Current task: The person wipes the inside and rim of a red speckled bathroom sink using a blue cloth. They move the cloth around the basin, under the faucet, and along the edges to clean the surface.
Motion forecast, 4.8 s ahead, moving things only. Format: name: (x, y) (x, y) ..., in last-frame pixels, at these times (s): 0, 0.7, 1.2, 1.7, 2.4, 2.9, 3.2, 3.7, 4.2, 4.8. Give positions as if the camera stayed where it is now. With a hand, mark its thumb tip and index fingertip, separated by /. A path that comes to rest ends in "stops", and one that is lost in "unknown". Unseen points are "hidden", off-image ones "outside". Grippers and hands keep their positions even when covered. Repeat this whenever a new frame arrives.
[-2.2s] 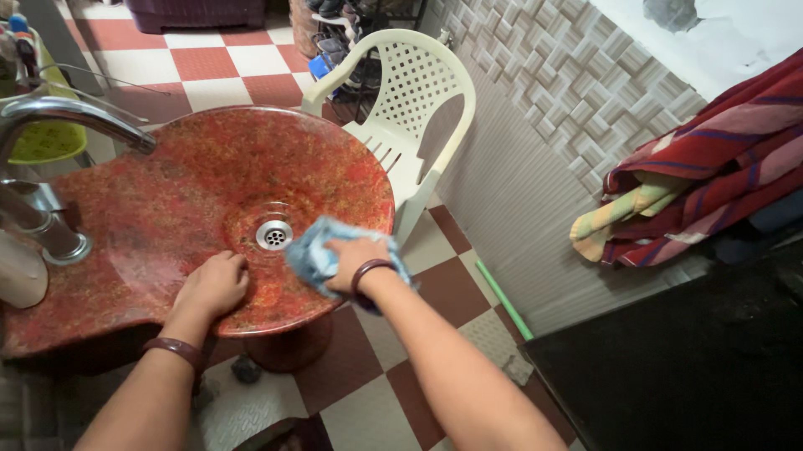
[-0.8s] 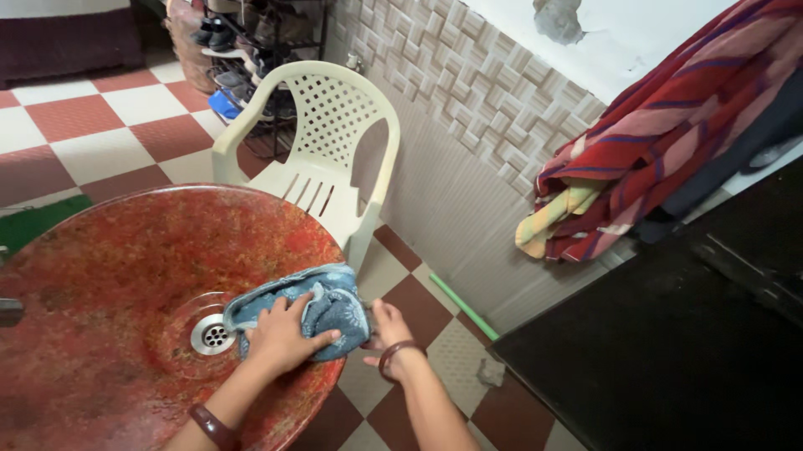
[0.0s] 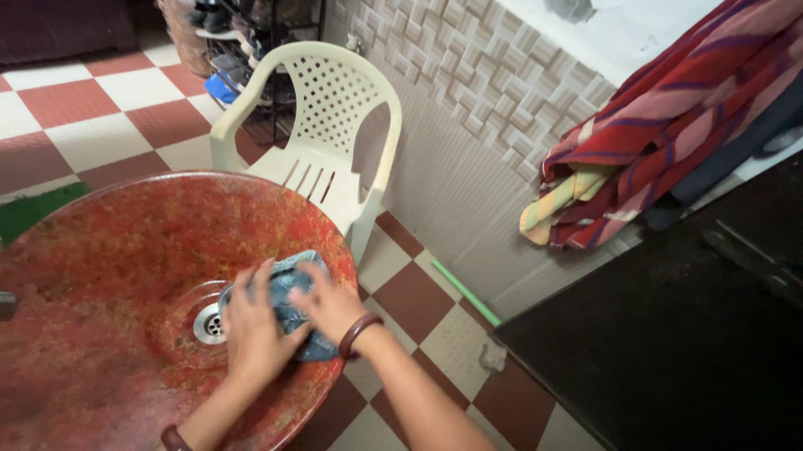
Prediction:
blue cloth: (286, 298) (260, 278) (268, 249) (271, 233) (235, 226) (238, 238) (180, 219) (214, 241) (254, 290) (299, 355)
left hand: (319, 316)/(285, 263) (314, 302)/(294, 262) (313, 281)/(303, 236) (317, 264)/(292, 215) (258, 281)/(269, 226) (262, 290)/(272, 238) (245, 250)/(222, 205) (271, 270)/(246, 227) (256, 270)/(269, 265) (178, 347)/(166, 335)
right hand: (297, 293)/(305, 264) (339, 272)/(357, 263) (340, 274)/(355, 264) (340, 275)/(356, 258) (338, 276)/(352, 255) (337, 278)/(352, 256) (340, 279)/(354, 256) (340, 278)/(354, 257) (321, 275)/(333, 245) (244, 405)/(244, 341)

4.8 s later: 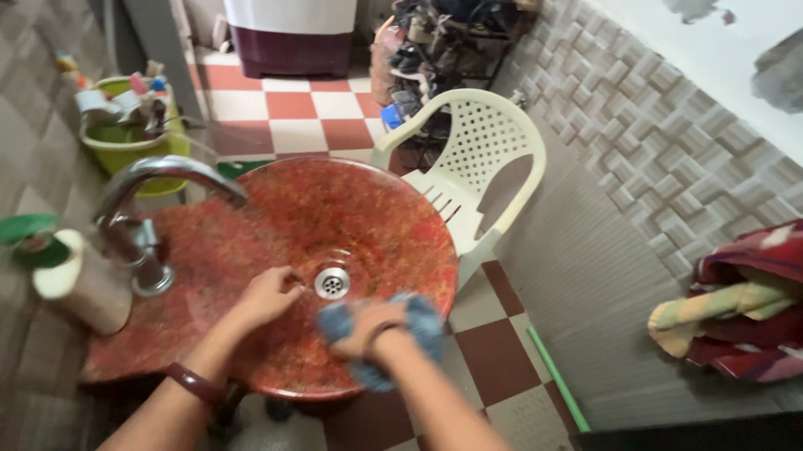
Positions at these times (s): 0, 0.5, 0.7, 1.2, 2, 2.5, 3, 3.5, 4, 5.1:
blue cloth: (386, 336) (419, 308) (307, 366) (285, 353) (345, 341) (321, 346) (303, 352) (316, 344) (379, 328) (360, 346)
left hand: (305, 289)/(300, 278) (242, 314)/(246, 295) (242, 312)/(248, 294) (234, 314)/(236, 289) (239, 308)/(234, 303) stops
right hand: (334, 353)/(350, 306) (364, 326)/(391, 280) (267, 362)/(290, 315) (252, 329)/(288, 301) (309, 326)/(336, 296) (289, 335)/(316, 304) (273, 351)/(300, 310) (277, 341)/(311, 311) (330, 337)/(360, 310) (310, 358)/(344, 319)

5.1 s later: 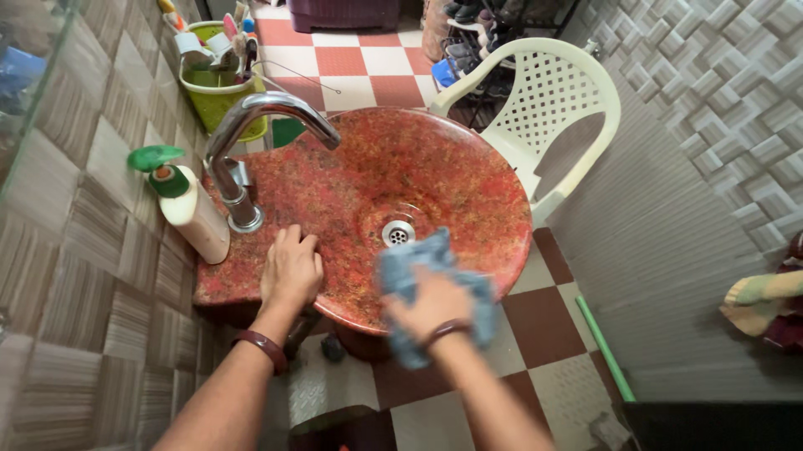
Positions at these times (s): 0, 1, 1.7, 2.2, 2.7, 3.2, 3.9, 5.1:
blue cloth: (433, 293) (448, 309) (468, 301) (435, 311) (369, 309) (375, 312) (368, 319) (498, 255)
right hand: (386, 301)/(416, 267) (453, 352)/(437, 296) (462, 338)/(457, 288) (450, 354)/(426, 299) (352, 367)/(340, 301) (354, 363)/(348, 294) (349, 372)/(338, 303) (480, 261)/(512, 231)

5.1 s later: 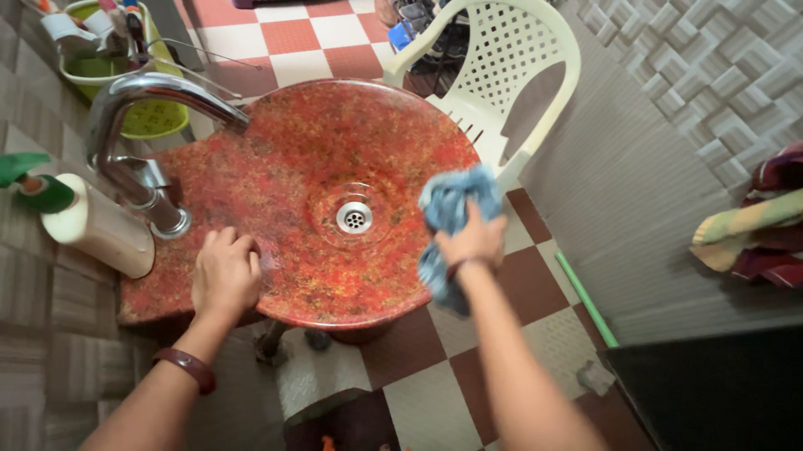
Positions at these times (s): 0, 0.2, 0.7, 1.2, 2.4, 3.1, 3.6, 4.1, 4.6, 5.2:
blue cloth: (457, 228) (451, 244) (451, 235) (456, 216) (452, 187) (453, 180) (450, 166) (444, 163) (431, 162) (420, 152)
left hand: (253, 252)/(253, 253) (254, 253)/(253, 252) (398, 252)/(384, 241) (460, 294)/(431, 230) (454, 268)/(441, 212) (459, 271)/(446, 214) (458, 273)/(444, 215) (461, 275)/(444, 217) (462, 237)/(411, 198) (458, 238)/(412, 204)
right hand: (438, 237)/(470, 202) (424, 254)/(454, 219) (428, 245)/(454, 210) (441, 239)/(468, 204) (444, 196)/(454, 152) (447, 193)/(455, 148) (446, 184)/(449, 141) (439, 173)/(436, 133) (423, 174)/(416, 132) (416, 161)/(400, 122)

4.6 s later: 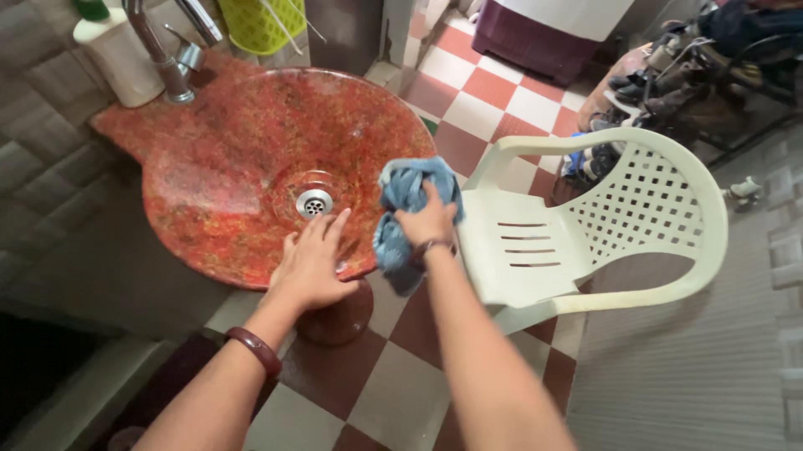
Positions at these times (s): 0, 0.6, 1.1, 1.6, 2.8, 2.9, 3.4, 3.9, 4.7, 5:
blue cloth: (415, 213) (418, 200) (424, 203) (417, 215) (405, 181) (400, 175) (401, 161) (408, 159) (399, 215) (412, 167)
left hand: (356, 286)/(342, 210) (354, 285)/(344, 219) (357, 286)/(348, 222) (356, 288)/(346, 221) (390, 268)/(365, 217) (392, 267)/(367, 218) (395, 263)/(371, 216) (397, 263)/(374, 216) (389, 266)/(372, 214) (400, 273)/(374, 214)
right hand: (395, 214)/(428, 180) (404, 202)/(426, 164) (407, 207)/(431, 172) (397, 220)/(429, 188) (394, 187)/(402, 148) (392, 180)/(399, 143) (394, 166)/(389, 131) (400, 166)/(394, 131) (391, 226)/(414, 184) (399, 172)/(395, 137)

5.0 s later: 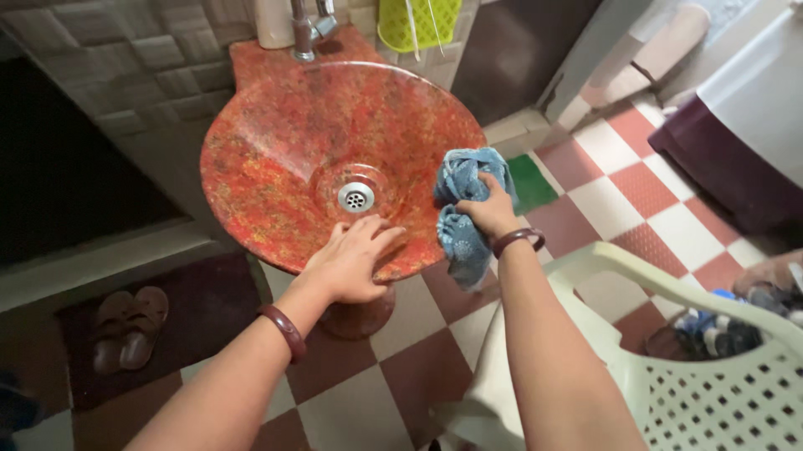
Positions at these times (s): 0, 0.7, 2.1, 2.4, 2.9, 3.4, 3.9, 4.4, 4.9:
blue cloth: (472, 208) (465, 176) (471, 192) (470, 190) (455, 206) (459, 189) (444, 162) (415, 118) (449, 172)
left hand: (386, 294)/(398, 227) (454, 262)/(450, 211) (453, 263)/(442, 203) (452, 264)/(442, 205) (447, 261)/(439, 201) (450, 256)/(436, 202) (471, 226)/(441, 173) (483, 217)/(455, 172) (479, 214)/(449, 180)
right hand: (455, 205)/(474, 173) (458, 179)/(471, 146) (456, 192)/(475, 158) (455, 190)/(474, 156) (447, 207)/(470, 172) (452, 191)/(465, 159) (444, 167)/(441, 134) (421, 125)/(401, 100) (446, 184)/(451, 151)

